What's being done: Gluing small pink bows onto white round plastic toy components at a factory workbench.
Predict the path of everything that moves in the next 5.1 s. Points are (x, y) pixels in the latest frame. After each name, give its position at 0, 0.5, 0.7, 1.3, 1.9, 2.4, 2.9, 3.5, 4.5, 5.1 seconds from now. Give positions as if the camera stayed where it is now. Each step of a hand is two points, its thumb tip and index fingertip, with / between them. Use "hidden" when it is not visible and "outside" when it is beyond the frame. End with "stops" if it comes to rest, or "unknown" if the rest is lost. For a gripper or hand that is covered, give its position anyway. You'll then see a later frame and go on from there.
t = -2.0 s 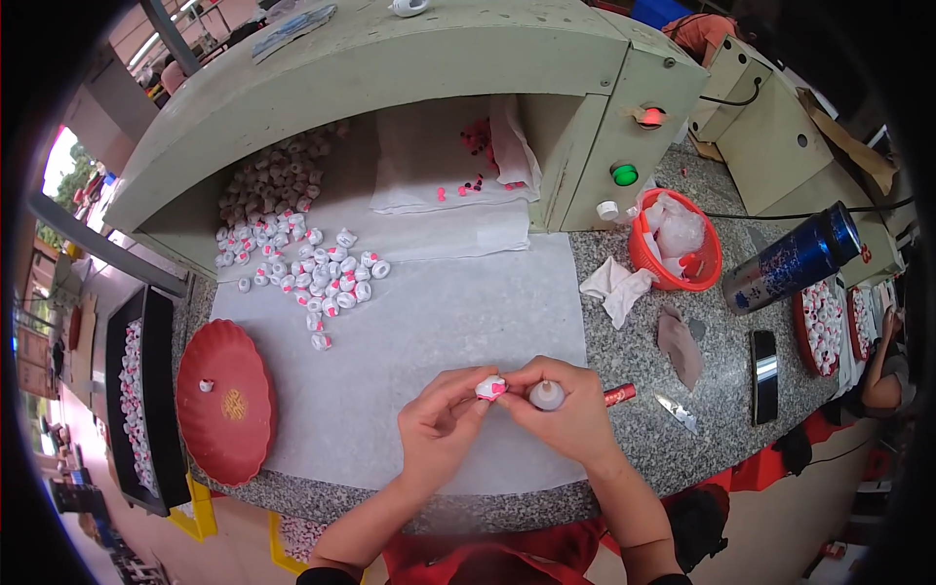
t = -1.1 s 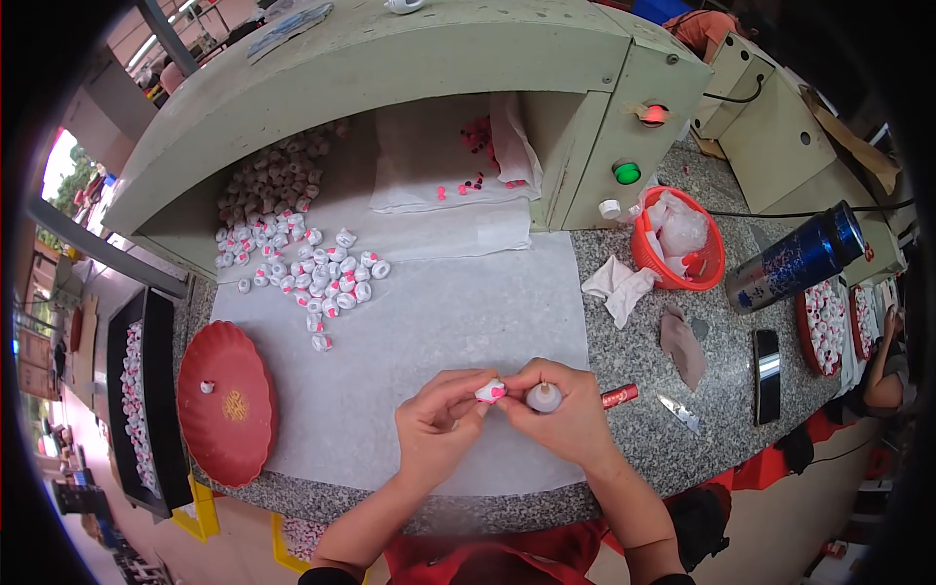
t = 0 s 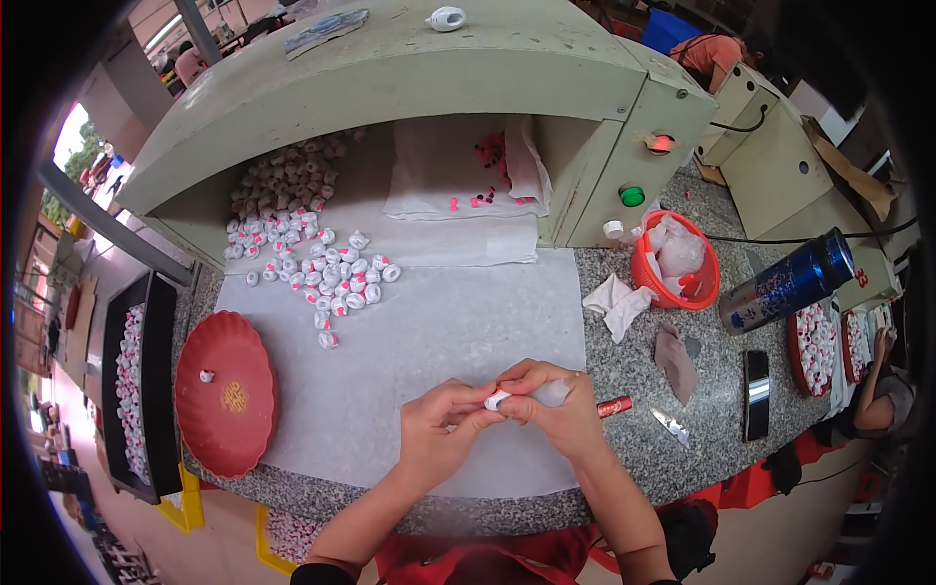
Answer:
small glue bottle: (551, 393) (551, 400) (550, 399) (551, 398) (549, 402) (542, 413) (545, 405) (545, 397) hidden (546, 404)
left hand: (494, 413)/(492, 386) (492, 413)/(489, 385) (491, 415)/(489, 389) (494, 416)/(489, 389) (486, 406)/(485, 383) (472, 389)/(498, 377) (481, 401)/(481, 369) (479, 402)/(486, 370) (482, 402)/(488, 376) (480, 400)/(483, 368)

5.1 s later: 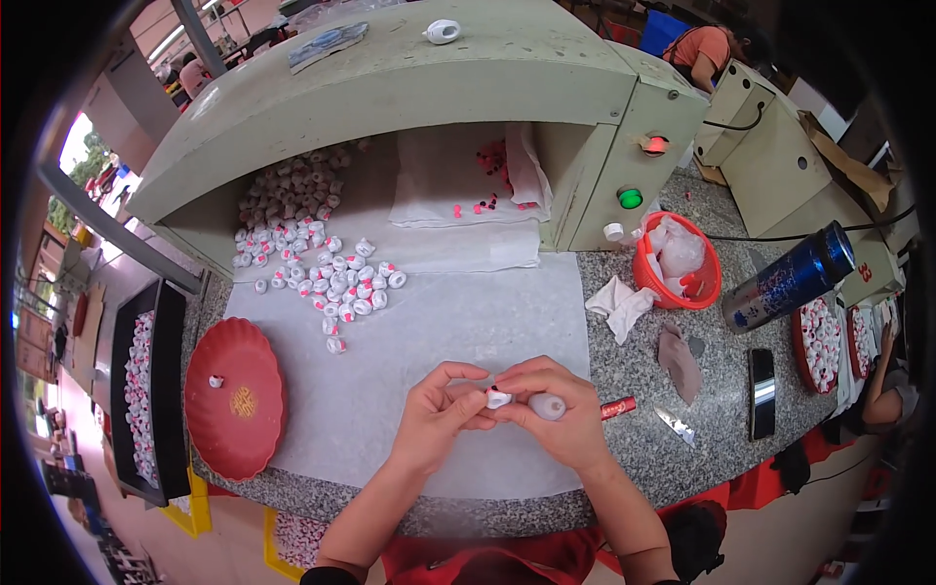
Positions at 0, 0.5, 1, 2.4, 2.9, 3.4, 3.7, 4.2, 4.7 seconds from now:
small glue bottle: (547, 405) (549, 395) (573, 376) (574, 399) (580, 394) (594, 360) (573, 366) (571, 410) (548, 440)
white round plastic toy: (497, 396) (498, 397) (255, 352) (218, 366) stops
white round plastic toy: hidden hidden hidden hidden hidden (398, 291) (449, 361) (465, 376) (472, 381)
handful of pink and black bows: (491, 158) (491, 158) (491, 158) (499, 215) (505, 348) stops
handful of white round plastic toys: hidden hidden (356, 287) (356, 287) (354, 278) (375, 330) stops
left hand: (483, 402)/(486, 371) (488, 410)/(489, 387) (266, 355)/(254, 331) (508, 208)/(501, 208) (392, 245)/(386, 233) (399, 318)/(410, 296) (443, 360)/(446, 331) (454, 384)/(460, 357) (473, 398)/(464, 362)
right hand: (501, 409)/(504, 384) (503, 408)/(504, 385) (530, 371)/(533, 346) (524, 397)/(526, 379) (531, 388)/(534, 373) (554, 354)/(559, 337) (543, 370)/(557, 337) (547, 412)/(563, 375) (528, 441)/(538, 415)

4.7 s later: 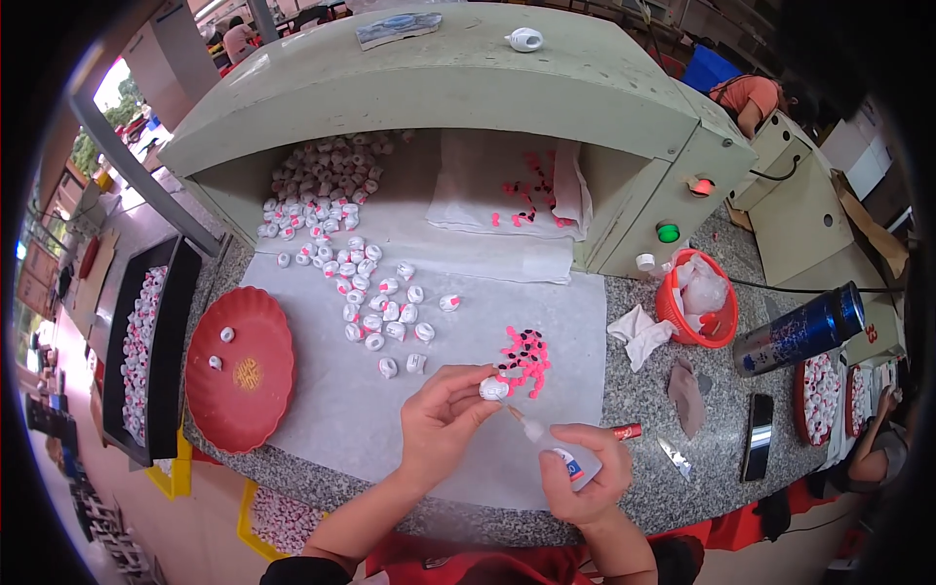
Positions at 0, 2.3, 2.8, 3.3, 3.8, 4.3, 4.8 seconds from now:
small glue bottle: (565, 455) (571, 455) (572, 386) (572, 393) (582, 411) (568, 411) (563, 421)
white round plastic toy: (494, 388) (491, 390) (478, 374) (481, 373) (502, 392) (512, 400) (512, 404)
small pink bow: hidden hidden hidden (542, 373) (525, 409) (520, 408) (517, 408)
left hand: (492, 405)/(489, 368) (488, 409)/(488, 369) (476, 393)/(474, 355) (478, 391)/(473, 355) (500, 408)/(501, 375) (504, 416)/(513, 387) (503, 417)/(515, 388)
right hand: (544, 454)/(559, 429) (550, 450)/(564, 429) (561, 390)/(565, 374) (551, 392)/(553, 382) (537, 413)/(539, 396) (521, 415)/(532, 407) (519, 417)/(524, 396)

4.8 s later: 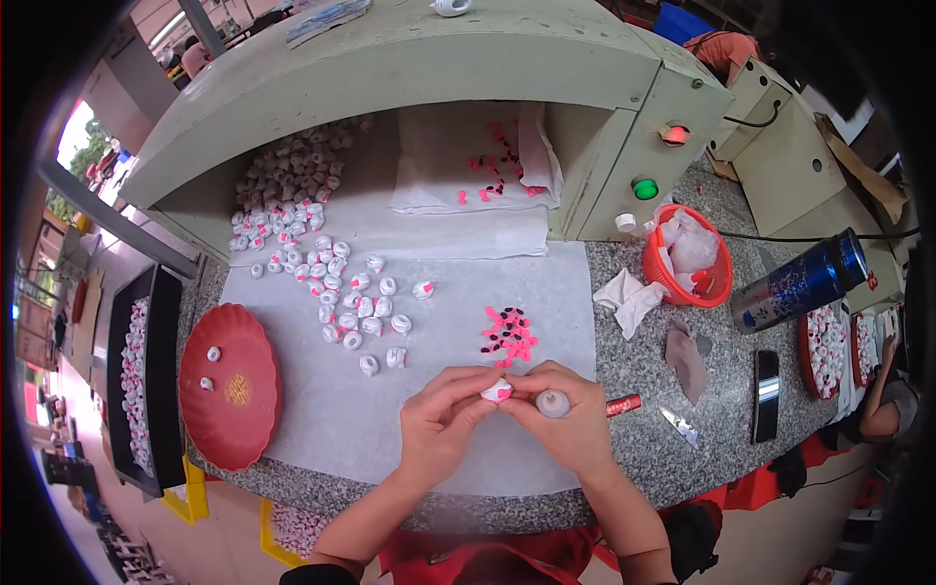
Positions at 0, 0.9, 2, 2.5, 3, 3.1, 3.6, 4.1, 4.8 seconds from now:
small glue bottle: (553, 402) (546, 407) (542, 406) (493, 394) (495, 384) (534, 384) (686, 373) (767, 361) (783, 357)
white round plastic toy: (497, 390) (498, 391) (491, 387) (460, 381) hidden hidden hidden hidden hidden
left hand: (489, 404)/(497, 374) (483, 402)/(481, 364) (482, 405)/(486, 369) (470, 392)/(475, 361) (466, 378)/(464, 358) (472, 376)/(469, 357) (576, 405)/(580, 373) (655, 405)/(651, 381) (622, 412)/(620, 397)
right hand: (507, 403)/(509, 380) (502, 406)/(505, 382) (505, 403)/(504, 375) (484, 396)/(489, 377) (479, 392)/(494, 372) (484, 391)/(498, 372) (637, 440)/(641, 403) (759, 368)/(765, 354) (780, 351)/(787, 349)

